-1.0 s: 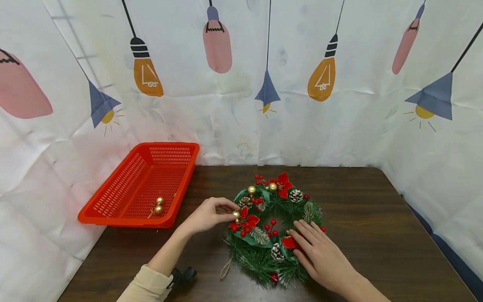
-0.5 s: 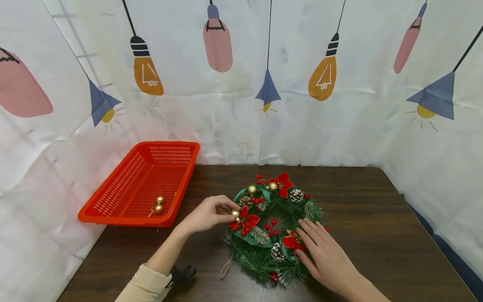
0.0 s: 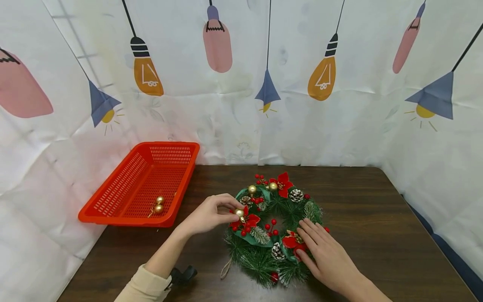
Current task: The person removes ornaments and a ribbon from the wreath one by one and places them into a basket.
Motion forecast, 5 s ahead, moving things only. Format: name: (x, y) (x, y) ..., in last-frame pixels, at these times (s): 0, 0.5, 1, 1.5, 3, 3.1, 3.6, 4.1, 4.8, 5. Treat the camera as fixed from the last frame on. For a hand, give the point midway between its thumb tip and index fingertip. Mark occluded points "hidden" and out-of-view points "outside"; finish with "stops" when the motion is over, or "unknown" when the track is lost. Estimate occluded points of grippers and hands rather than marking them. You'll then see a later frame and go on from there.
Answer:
small gold ball ornament: (239, 213) (245, 216) (246, 219) (241, 215) (191, 184) (187, 183) (168, 181) (154, 183) (148, 215) (148, 215)
left hand: (234, 217) (240, 219) (242, 222) (235, 217) (182, 184) (179, 183) (160, 181) (146, 182) (146, 180) (153, 179)

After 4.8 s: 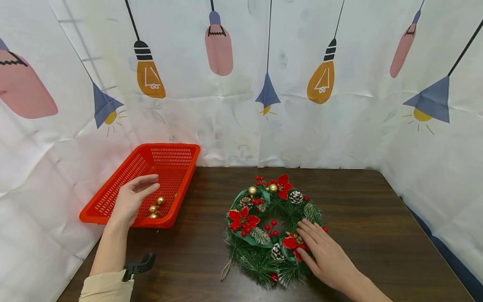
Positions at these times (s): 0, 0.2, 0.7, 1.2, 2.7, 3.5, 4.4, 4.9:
left hand: (148, 181) (154, 179) (177, 175) (198, 177) (246, 186) (249, 191) stops

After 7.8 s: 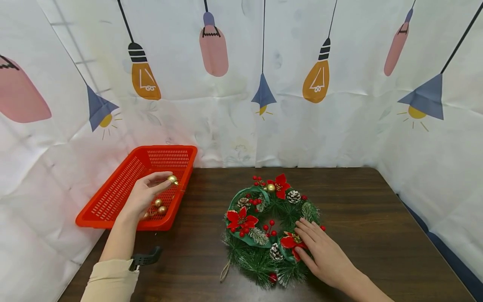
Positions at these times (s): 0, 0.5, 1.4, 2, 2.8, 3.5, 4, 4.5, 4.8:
small gold ball ornament: (173, 180) (161, 180) (166, 201) hidden hidden hidden hidden hidden hidden
left hand: (162, 179) (150, 180) (147, 181) (168, 174) (208, 174) (240, 175) (260, 176) (269, 178) (269, 182)

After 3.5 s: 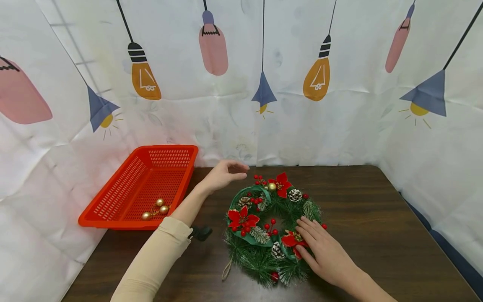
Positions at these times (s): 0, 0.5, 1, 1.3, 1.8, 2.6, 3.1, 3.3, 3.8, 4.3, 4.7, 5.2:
small gold ball ornament: (272, 186) (272, 186) (272, 186) (272, 186) (272, 186) (273, 184) (272, 176) (270, 173) (263, 167) (258, 164) (254, 165) (250, 167)
left hand: (240, 174) (261, 175) (270, 177) (270, 181) (269, 186) (268, 185) (267, 178) (265, 174) (259, 169) (253, 166) (249, 166) (246, 169)

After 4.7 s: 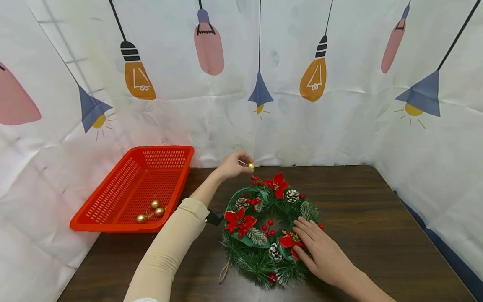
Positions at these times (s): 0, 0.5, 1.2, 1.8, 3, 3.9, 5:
small gold ball ornament: (251, 166) (247, 168) (246, 167) (234, 164) (193, 167) (160, 182) hidden
left hand: (246, 167) (242, 169) (241, 169) (229, 166) (187, 167) (153, 183) (174, 190)

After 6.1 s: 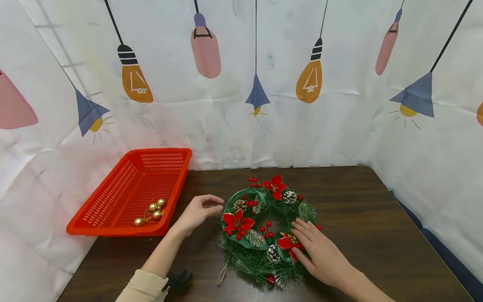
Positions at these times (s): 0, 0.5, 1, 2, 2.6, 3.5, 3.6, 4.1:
green ribbon: (228, 204) (228, 204) (228, 205) (217, 202) (205, 197) (180, 175) (178, 173) (164, 162)
left hand: (214, 207) (218, 209) (219, 209) (207, 205) (196, 195) (169, 173) (167, 171) (153, 160)

